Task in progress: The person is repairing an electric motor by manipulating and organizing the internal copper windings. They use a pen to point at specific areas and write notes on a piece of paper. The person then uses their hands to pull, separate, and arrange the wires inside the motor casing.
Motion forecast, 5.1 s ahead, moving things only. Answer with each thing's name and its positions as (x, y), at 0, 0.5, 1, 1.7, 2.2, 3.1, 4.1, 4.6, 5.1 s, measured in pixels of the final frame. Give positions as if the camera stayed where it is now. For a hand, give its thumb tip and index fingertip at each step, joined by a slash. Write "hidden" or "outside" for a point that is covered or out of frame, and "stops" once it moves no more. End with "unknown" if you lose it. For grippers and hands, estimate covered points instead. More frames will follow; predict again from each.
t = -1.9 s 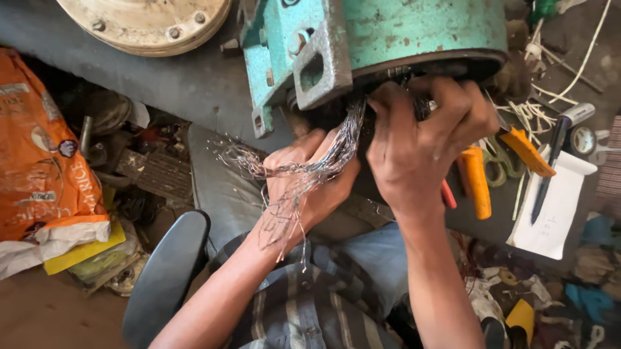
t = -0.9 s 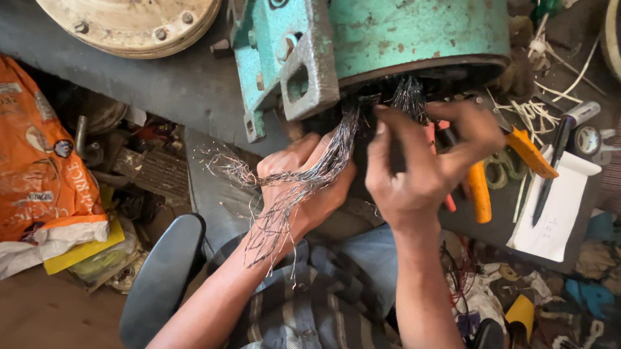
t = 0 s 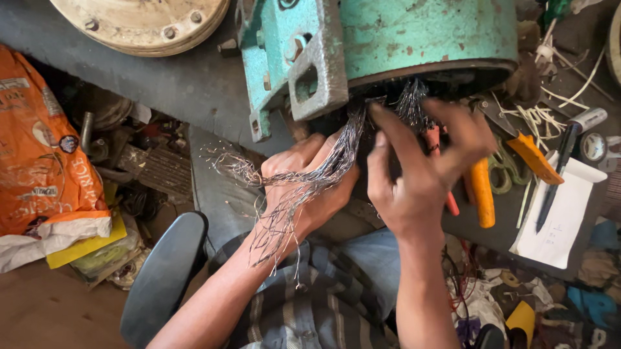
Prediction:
left hand: (349, 160)/(348, 131) (348, 160)/(346, 141) (348, 157)/(346, 128) (346, 154)/(345, 138) (343, 161)/(349, 129) (349, 156)/(364, 124) (349, 161)/(346, 149) (349, 165)/(344, 150) (346, 163)/(342, 126)
right hand: (383, 137)/(377, 118) (379, 112)/(378, 115) (394, 104)/(395, 98) (372, 109)/(392, 110) (379, 105)/(396, 103) (377, 152)/(383, 140) (375, 144)/(384, 129) (381, 123)/(380, 121) (373, 108)/(370, 102)

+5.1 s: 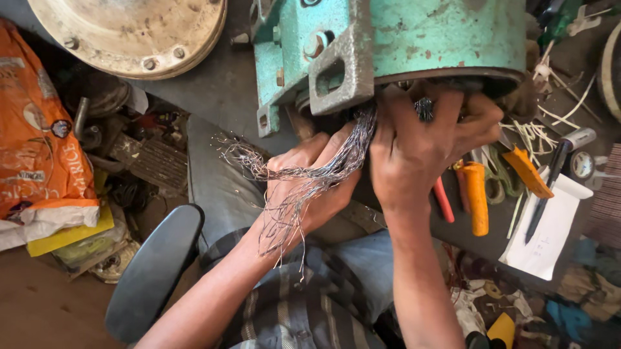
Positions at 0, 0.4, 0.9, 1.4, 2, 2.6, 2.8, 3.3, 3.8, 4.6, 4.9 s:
left hand: (354, 162)/(354, 124) (351, 162)/(353, 125) (351, 162)/(355, 127) (352, 163)/(355, 127) (351, 165)/(358, 127) (348, 164)/(356, 129) (349, 164)/(356, 129) (351, 164)/(353, 138) (349, 159)/(344, 127) (349, 157)/(336, 146) (346, 158)/(346, 147)
right hand: (384, 108)/(382, 101) (391, 105)/(391, 97) (382, 112)/(389, 107) (417, 138)/(424, 129) (378, 137)/(381, 130) (372, 120)/(380, 107) (382, 99)/(380, 103) (399, 122)/(381, 125) (377, 107)/(375, 103) (377, 105)/(385, 96) (384, 98)/(389, 88)

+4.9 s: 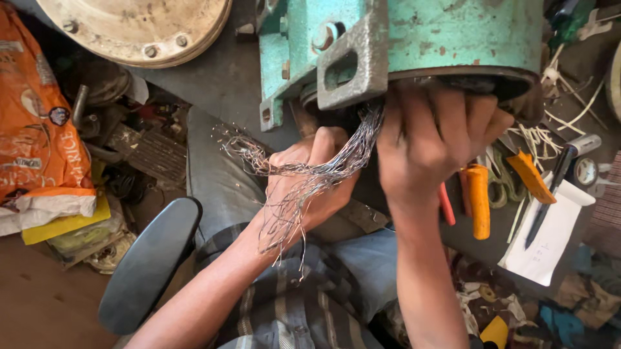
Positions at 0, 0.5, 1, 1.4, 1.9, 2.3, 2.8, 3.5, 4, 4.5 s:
right hand: (393, 97)/(399, 87) (371, 144)/(393, 123) (384, 117)/(398, 112) (382, 116)/(393, 112) (391, 100)/(399, 89) (413, 121)/(422, 111) (399, 94)/(425, 98) (385, 126)/(395, 120) (378, 106)/(374, 102) (398, 146)/(410, 138)

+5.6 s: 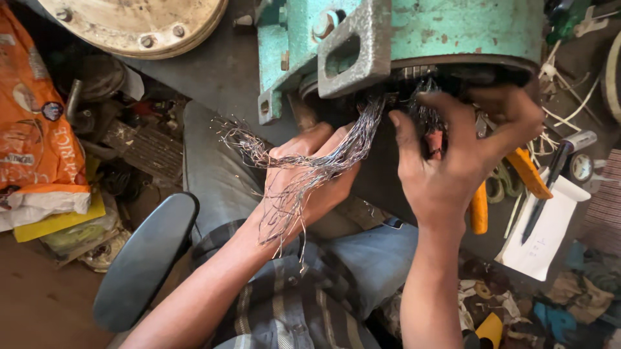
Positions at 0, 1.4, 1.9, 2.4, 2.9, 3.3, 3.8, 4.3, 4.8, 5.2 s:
left hand: (352, 153)/(355, 136) (353, 155)/(359, 132) (351, 153)/(353, 140) (353, 152)/(354, 135) (352, 153)/(358, 137) (354, 155)/(357, 134) (357, 153)/(355, 140) (357, 150)/(357, 135) (355, 145)/(348, 121) (352, 147)/(355, 126)
right hand: (393, 118)/(423, 108) (382, 132)/(396, 120) (373, 100)/(386, 101) (369, 145)/(390, 131) (406, 90)/(405, 81) (389, 145)/(400, 135) (385, 129)/(379, 128) (385, 134)/(375, 129) (378, 124)/(394, 121) (390, 106)/(402, 104)

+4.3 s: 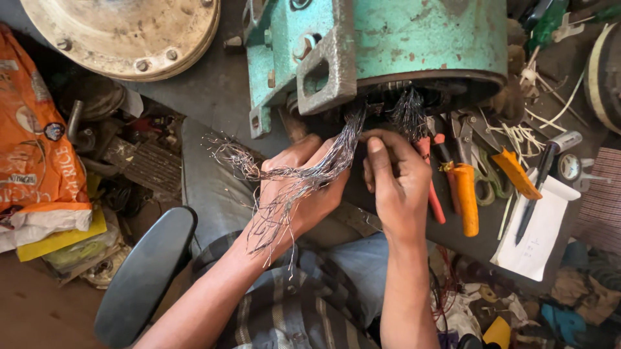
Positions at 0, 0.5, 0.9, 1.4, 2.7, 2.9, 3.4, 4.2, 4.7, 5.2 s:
left hand: (345, 159)/(344, 145) (343, 154)/(335, 132) (341, 156)/(342, 136) (336, 152)/(338, 132) (331, 159)/(333, 153) (334, 155)/(337, 135) (331, 153)/(337, 132) (335, 156)/(332, 132) (334, 165)/(338, 131) (334, 164)/(337, 134)
right hand: (372, 142)/(363, 138) (364, 133)/(378, 130) (374, 116)/(385, 114) (353, 148)/(369, 135) (367, 146)/(367, 135) (369, 123)/(377, 122) (364, 141)/(361, 139) (368, 111)/(395, 122) (354, 156)/(370, 142) (374, 144)/(381, 136)

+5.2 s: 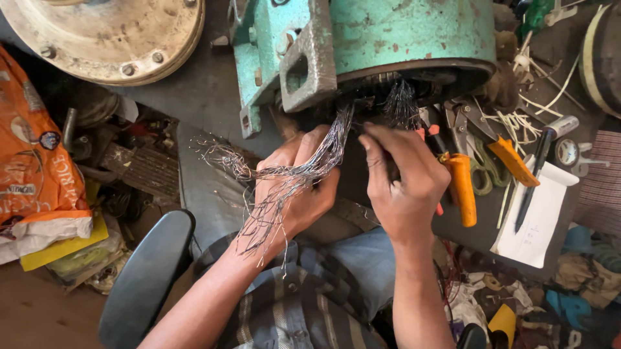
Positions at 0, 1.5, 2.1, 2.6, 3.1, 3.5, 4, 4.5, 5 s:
left hand: (329, 159)/(329, 128) (326, 163)/(338, 137) (326, 160)/(328, 140) (332, 159)/(332, 137) (350, 154)/(340, 123) (365, 157)/(339, 131) (348, 156)/(347, 161) (357, 205)/(355, 161) (338, 148)/(328, 137)
right hand: (367, 137)/(373, 128) (363, 121)/(373, 121) (346, 141)/(361, 131) (365, 104)/(370, 98) (374, 97)/(379, 98) (382, 147)/(389, 140) (371, 146)/(372, 120) (369, 133)/(365, 102) (363, 143)/(366, 106)

